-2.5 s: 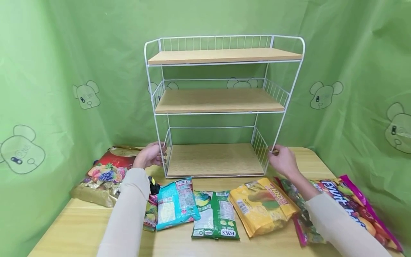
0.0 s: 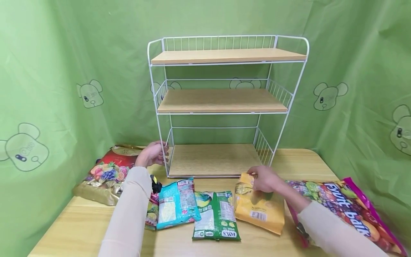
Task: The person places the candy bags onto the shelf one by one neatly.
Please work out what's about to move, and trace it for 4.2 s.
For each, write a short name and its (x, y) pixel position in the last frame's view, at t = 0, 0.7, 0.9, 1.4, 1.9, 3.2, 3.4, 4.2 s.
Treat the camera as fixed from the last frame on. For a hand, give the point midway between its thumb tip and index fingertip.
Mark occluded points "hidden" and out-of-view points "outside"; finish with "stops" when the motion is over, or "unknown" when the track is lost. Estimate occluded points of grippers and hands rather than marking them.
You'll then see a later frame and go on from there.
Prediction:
yellow mango candy bag: (259, 204) (259, 202) (259, 201) (259, 200) (258, 200) (255, 191) (256, 190) (257, 164)
right hand: (262, 180) (267, 174) (278, 177) (280, 195) (276, 197) (272, 179) (272, 178) (271, 149)

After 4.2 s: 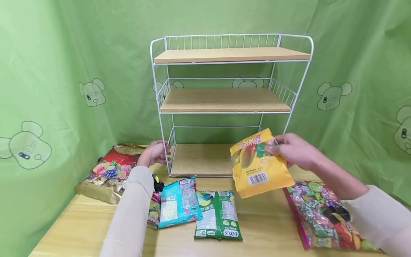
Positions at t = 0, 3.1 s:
yellow mango candy bag: (259, 164) (238, 42)
right hand: (274, 149) (270, 37)

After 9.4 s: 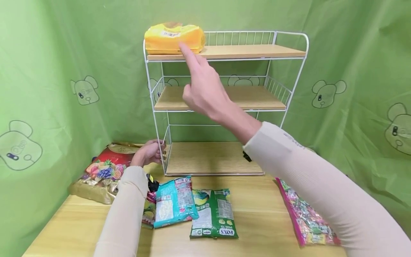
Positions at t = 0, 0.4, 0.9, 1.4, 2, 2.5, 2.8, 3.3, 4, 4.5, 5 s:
green Fox's candy bag: (213, 213) (213, 213) (213, 213) (213, 213) (213, 213) (219, 211) (225, 207) stops
right hand: (198, 67) (208, 112) (223, 159) (232, 189) (232, 198) (236, 199) (241, 195) (245, 197) (238, 189) (230, 212) (236, 214)

